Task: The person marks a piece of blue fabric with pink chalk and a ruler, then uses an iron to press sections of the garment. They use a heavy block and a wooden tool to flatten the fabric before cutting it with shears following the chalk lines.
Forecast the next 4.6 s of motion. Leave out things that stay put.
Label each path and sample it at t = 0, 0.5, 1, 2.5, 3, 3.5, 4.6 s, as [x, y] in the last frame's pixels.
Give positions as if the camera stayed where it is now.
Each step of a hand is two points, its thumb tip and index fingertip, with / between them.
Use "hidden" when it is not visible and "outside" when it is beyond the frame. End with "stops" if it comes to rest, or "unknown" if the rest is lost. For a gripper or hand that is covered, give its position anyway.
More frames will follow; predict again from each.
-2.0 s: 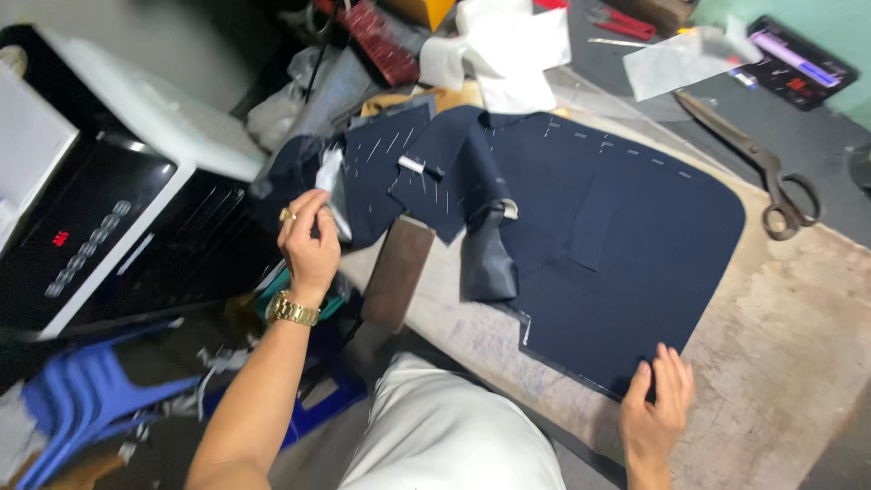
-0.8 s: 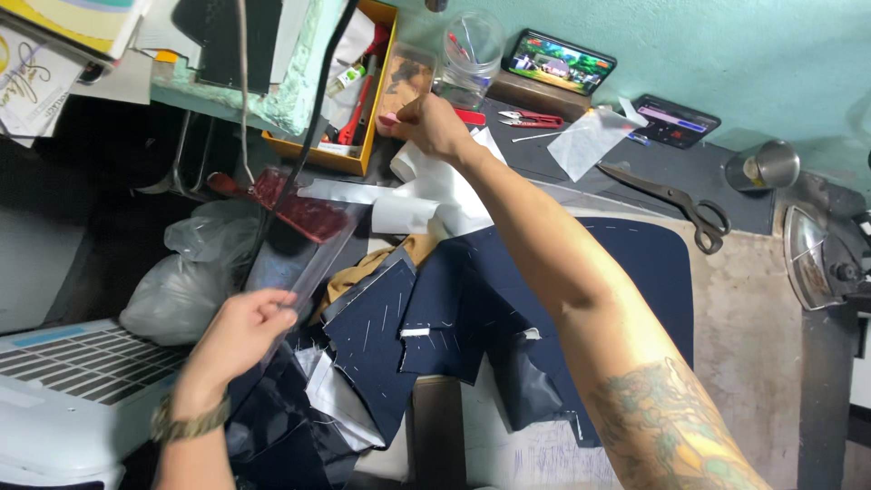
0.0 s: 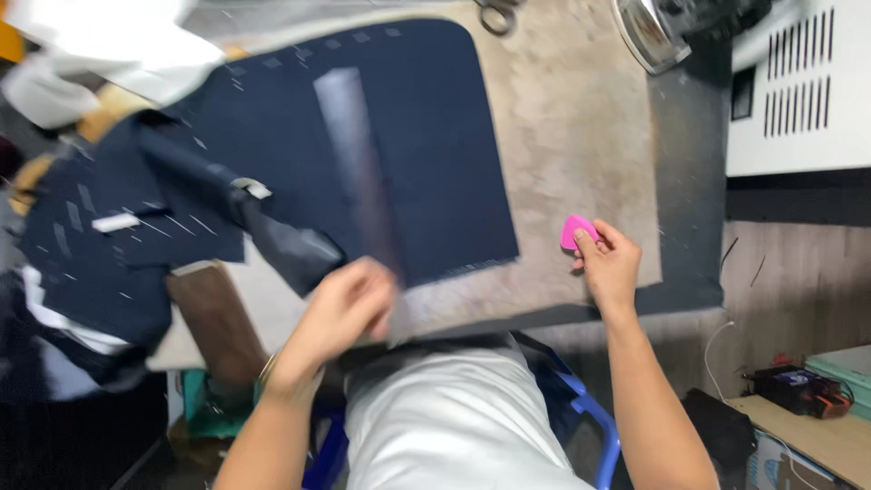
clear plastic ruler: [365, 197] [477, 168] [499, 183] [491, 165] [492, 170] [492, 167] [495, 174]
pink triangular tailor's chalk: [578, 233] [602, 248] stops
left hand: [386, 293]/[379, 303] [487, 197]/[478, 144] [503, 196]/[495, 150] [501, 179]/[491, 125] [500, 178]/[491, 125] [499, 178]/[490, 124] [500, 178]/[484, 130]
right hand: [578, 232]/[581, 225] [553, 278]/[548, 275] [523, 278]/[526, 280] [517, 276]/[521, 279] stops

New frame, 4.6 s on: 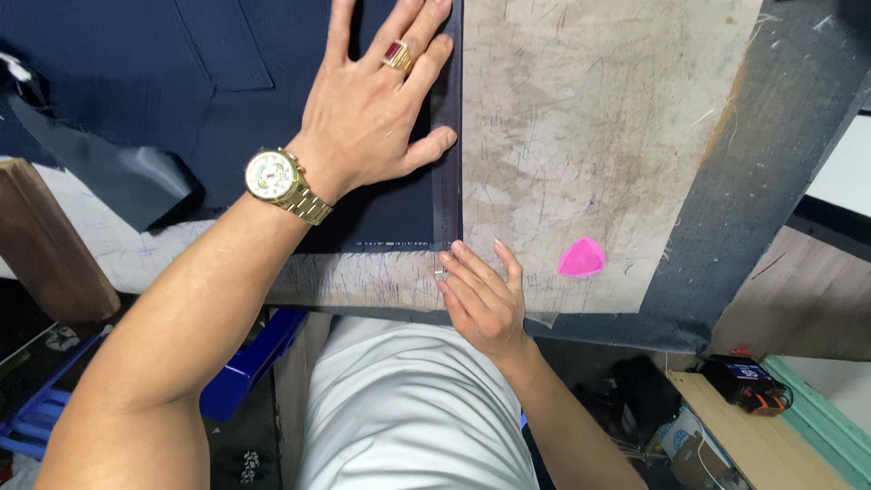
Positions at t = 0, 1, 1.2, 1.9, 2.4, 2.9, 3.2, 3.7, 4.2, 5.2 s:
navy blue lined jacket panel: [204, 102] [204, 102] [204, 102] [204, 102] [204, 102] [204, 102] [204, 102] [204, 102] [204, 102] [206, 50]
clear plastic ruler: [448, 122] [448, 113] [449, 112] [449, 105] [447, 113] [446, 115] [447, 128] [459, 149] [561, 255] [525, 298]
pink triangular tailor's chalk: [582, 259] [579, 260] [576, 267] [506, 119] [485, 52] [479, 65] [472, 178] [588, 288] [654, 296] [654, 296]
left hand: [453, 131]/[444, 39] [452, 208]/[449, 33] [448, 206]/[447, 33] [445, 201]/[447, 33] [446, 200]/[446, 35] [442, 202]/[448, 33] [448, 201]/[443, 36] [456, 223]/[457, 63] [537, 328]/[547, 303] outside
right hand: [445, 278]/[444, 285] [554, 267]/[588, 251] [557, 269]/[612, 237] [506, 131]/[504, 128] [482, 50]/[484, 27] [475, 60]/[469, 54] [469, 179]/[468, 184] [589, 292]/[599, 273] [676, 329]/[691, 307] outside

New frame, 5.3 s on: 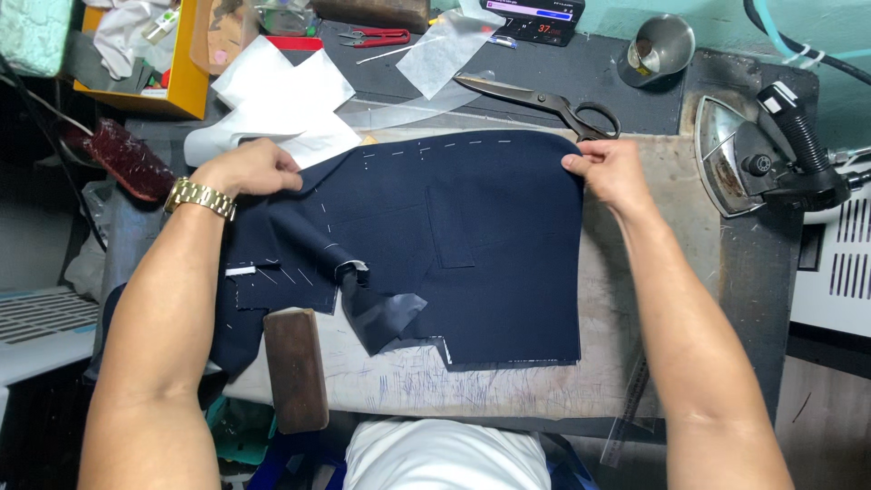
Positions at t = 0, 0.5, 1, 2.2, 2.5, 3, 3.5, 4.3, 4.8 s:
navy blue lined jacket panel: [408, 242] [363, 182] [363, 259] [328, 258] stops
dark brown rectangular block: [297, 370] [297, 370] [297, 370] [306, 454] [488, 389] [487, 381] stops
steam iron with black handle and teal hose: [758, 157] [758, 157] [758, 157] [758, 157] [738, 163] [656, 286] [603, 328] [601, 324] [622, 297]
left hand: [304, 184]/[298, 183] [33, 235]/[37, 196] [400, 286]/[403, 277] [343, 465]/[290, 473] [484, 412]/[489, 392] [549, 242]/[535, 241] [526, 247]/[521, 255] [534, 245]/[524, 252] [533, 245]/[526, 251]
right hand: [560, 160]/[569, 147] [678, 275]/[664, 277] [568, 299]/[561, 289] [781, 198]/[804, 180] [757, 143]/[756, 152] [654, 257]/[662, 262] [585, 338]/[598, 331] [576, 333]/[598, 331] [606, 291]/[631, 296]

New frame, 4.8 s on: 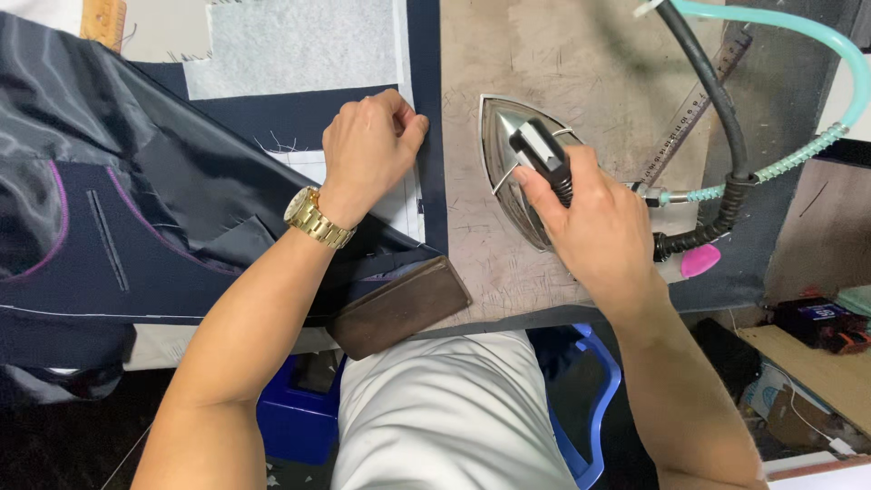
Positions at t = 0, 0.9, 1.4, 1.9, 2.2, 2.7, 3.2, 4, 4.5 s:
steam iron with black handle and teal hose: [551, 177] [518, 198] [510, 142] [544, 133] [512, 183] [506, 79] [548, 84] [510, 111] [570, 73]
left hand: [419, 120]/[409, 133] [425, 92]/[404, 104] [410, 55]/[396, 67] [420, 23]/[400, 34] [413, 23]/[396, 34] [403, 8]/[396, 28] outside/[395, 8] outside/[393, 8] [415, 47]/[419, 17]
right hand: [523, 178]/[564, 173] [462, 220]/[520, 212] [457, 162]/[516, 156] [505, 132]/[538, 116] [460, 210]/[513, 198] [452, 62]/[510, 71] [506, 62]/[547, 69] [448, 105]/[503, 106] [532, 42]/[569, 68]

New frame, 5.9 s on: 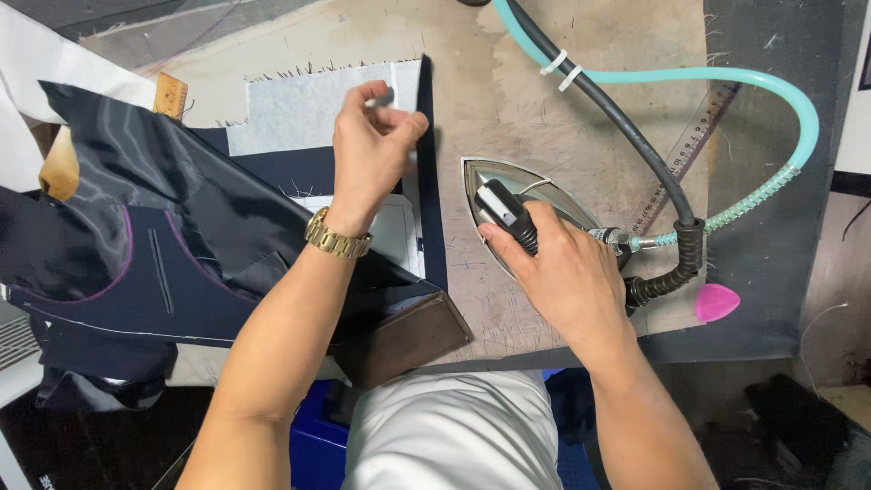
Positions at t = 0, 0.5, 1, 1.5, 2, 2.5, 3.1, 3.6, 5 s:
steam iron with black handle and teal hose: [538, 229] [527, 238] [485, 224] [466, 109] [505, 191] [488, 213] [484, 211] [475, 165] [472, 232]
left hand: [422, 118]/[390, 92] [414, 145]/[398, 155] [396, 121]/[398, 99] [392, 115]/[397, 100] [396, 112]/[401, 88] [377, 72]/[378, 81] [395, 68]/[390, 84] [393, 68]/[388, 79] [395, 75]/[389, 76]
right hand: [487, 234]/[531, 223] [484, 263]/[516, 242] [440, 245]/[478, 220] [424, 78]/[483, 85] [468, 202]/[497, 187] [448, 231]/[489, 217] [441, 228]/[481, 209] [425, 146]/[478, 154] [439, 234]/[482, 235]

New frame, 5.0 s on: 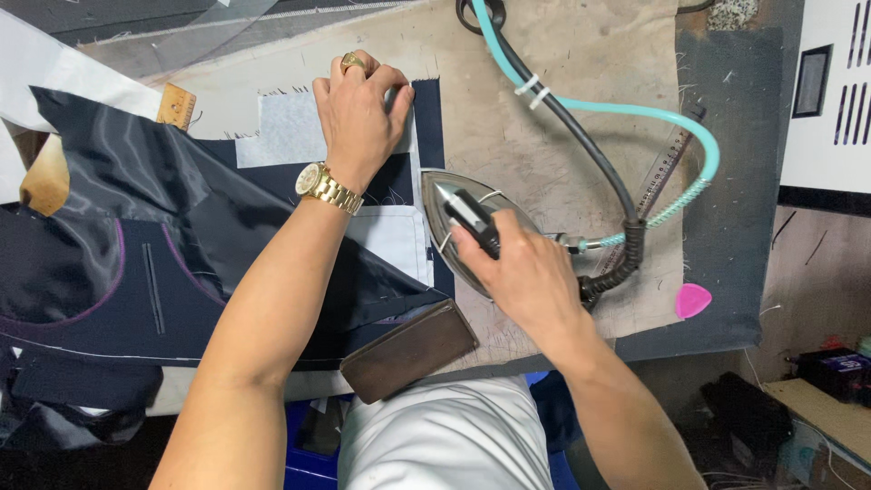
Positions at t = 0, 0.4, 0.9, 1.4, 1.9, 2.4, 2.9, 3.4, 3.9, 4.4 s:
steam iron with black handle and teal hose: [490, 234] [466, 171] [489, 82] [574, 81] [562, 185] [541, 260] [521, 312] [502, 294] [539, 219] [499, 306]
left hand: [409, 90]/[403, 91] [399, 82]/[397, 89] [420, 351]/[414, 330] [437, 374]/[425, 347] [428, 257]/[419, 268] [435, 256]/[426, 268] [435, 255]/[424, 262] [394, 245]/[392, 245] [377, 261]/[385, 256] [422, 203]/[425, 197]
right hand: [460, 236]/[498, 237] [434, 149]/[474, 150] [451, 46]/[499, 36] [539, 32]/[566, 4] [536, 168]/[563, 173] [508, 257]/[533, 255] [485, 330]/[516, 322] [464, 295]/[502, 301] [519, 197]/[538, 200] [467, 329]/[503, 317]

